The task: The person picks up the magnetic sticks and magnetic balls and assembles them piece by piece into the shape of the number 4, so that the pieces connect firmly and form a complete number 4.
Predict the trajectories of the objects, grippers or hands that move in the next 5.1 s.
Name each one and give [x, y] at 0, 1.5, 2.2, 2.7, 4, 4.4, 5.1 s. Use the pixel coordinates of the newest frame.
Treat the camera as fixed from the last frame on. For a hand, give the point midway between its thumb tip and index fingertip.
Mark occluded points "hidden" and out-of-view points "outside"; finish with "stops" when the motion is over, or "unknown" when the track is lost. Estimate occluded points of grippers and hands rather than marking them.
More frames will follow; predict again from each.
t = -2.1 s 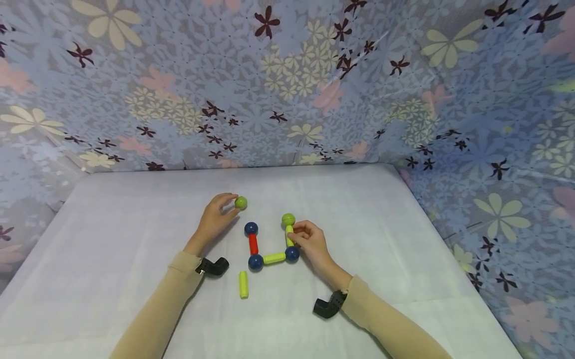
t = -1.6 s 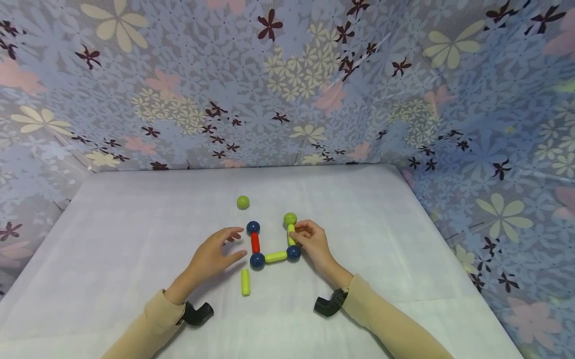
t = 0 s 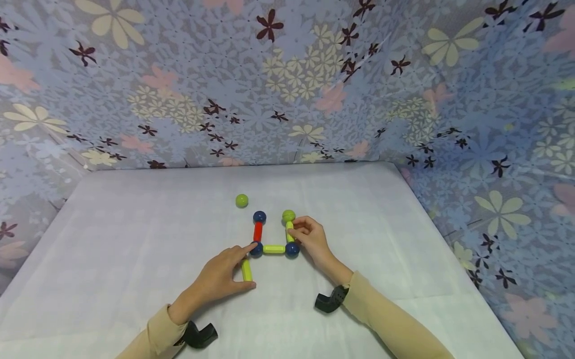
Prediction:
lime green magnetic stick: [247, 270] [292, 270] stops
left hand: [264, 263] [306, 274] [307, 273] [308, 273] [248, 200] [252, 197] [253, 202]

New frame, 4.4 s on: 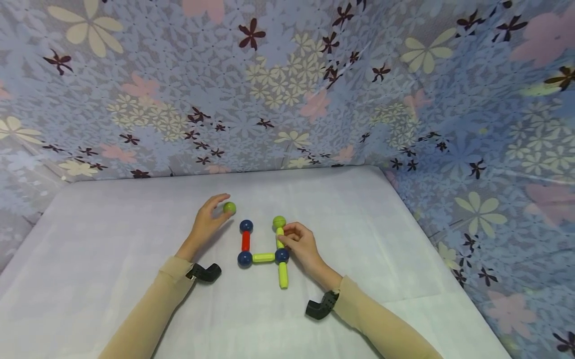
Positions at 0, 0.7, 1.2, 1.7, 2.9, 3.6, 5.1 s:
green magnetic ball: [229, 208] [229, 211] [227, 214] [223, 224] [249, 252] [264, 274] [285, 295]
left hand: [239, 204] [240, 209] [237, 213] [234, 221] [262, 251] [277, 274] [297, 296]

